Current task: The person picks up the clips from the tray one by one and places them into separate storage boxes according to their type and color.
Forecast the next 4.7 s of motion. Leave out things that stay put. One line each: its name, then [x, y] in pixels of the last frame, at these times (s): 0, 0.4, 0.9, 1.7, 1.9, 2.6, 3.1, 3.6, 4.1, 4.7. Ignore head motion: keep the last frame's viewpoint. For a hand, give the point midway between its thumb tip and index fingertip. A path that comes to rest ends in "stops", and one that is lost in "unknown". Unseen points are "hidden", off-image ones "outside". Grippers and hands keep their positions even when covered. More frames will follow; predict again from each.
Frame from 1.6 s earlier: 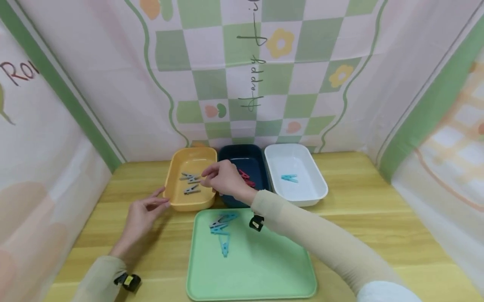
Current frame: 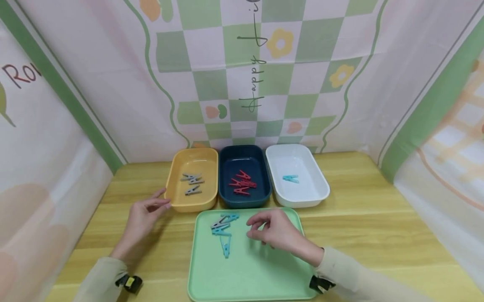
right hand: [257, 229] [258, 233] [249, 240] [239, 242] [238, 242] [241, 242] [237, 244] [239, 248] [250, 248] [251, 241]

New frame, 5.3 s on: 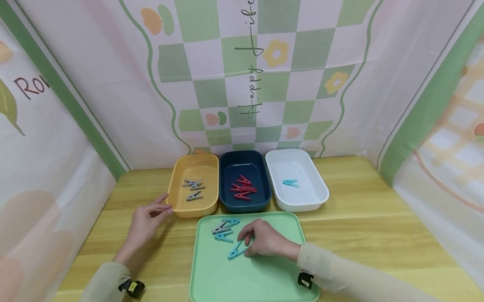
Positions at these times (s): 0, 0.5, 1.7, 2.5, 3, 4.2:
light blue clothespin: [237, 251] [236, 250] [249, 219] [268, 199] [281, 186] [290, 182]
right hand: [252, 249] [251, 246] [266, 217] [285, 198] [297, 186] [306, 181]

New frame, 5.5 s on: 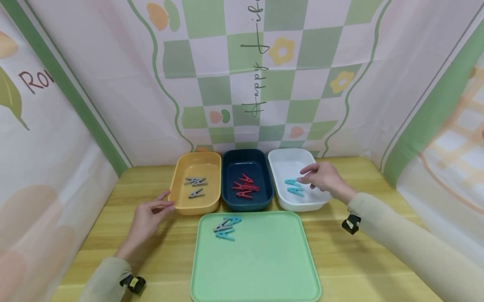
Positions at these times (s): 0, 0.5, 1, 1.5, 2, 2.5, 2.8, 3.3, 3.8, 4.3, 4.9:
right hand: [309, 177] [301, 193] [292, 216] [283, 230] [274, 233] [269, 234] [264, 234] [257, 231] [249, 235] [243, 235] [241, 235]

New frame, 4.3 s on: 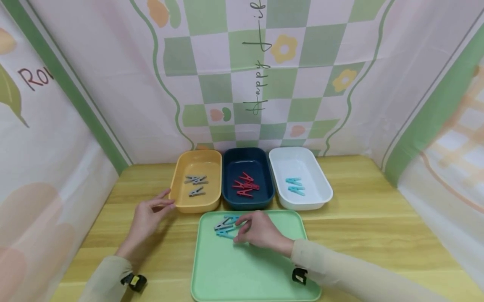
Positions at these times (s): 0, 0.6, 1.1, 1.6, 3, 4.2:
light blue clothespin: [225, 233] [225, 233] [225, 234] [226, 233] [246, 215] [286, 183]
right hand: [244, 234] [242, 234] [242, 236] [243, 235] [265, 216] [304, 184]

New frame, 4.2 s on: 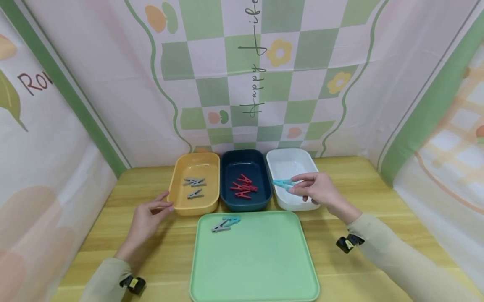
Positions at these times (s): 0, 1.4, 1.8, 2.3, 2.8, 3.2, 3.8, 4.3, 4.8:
light blue clothespin: [283, 184] [285, 170] [284, 171] stops
right hand: [301, 185] [302, 171] [299, 171] [297, 170] [294, 188] [289, 215] [273, 226] [265, 222] [257, 222]

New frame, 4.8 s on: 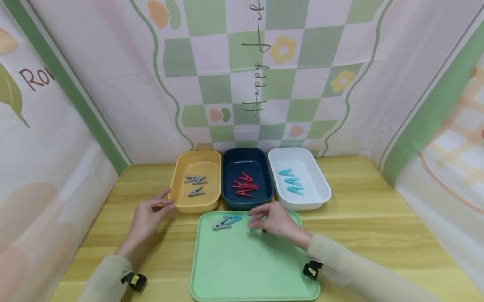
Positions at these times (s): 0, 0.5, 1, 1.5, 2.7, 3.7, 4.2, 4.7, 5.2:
light blue clothespin: [233, 219] [233, 219] [233, 219] [233, 219] [233, 222] [235, 212] [249, 202] [271, 193] [287, 181]
right hand: [259, 220] [253, 220] [248, 220] [247, 221] [250, 221] [252, 214] [267, 204] [288, 197] [303, 184]

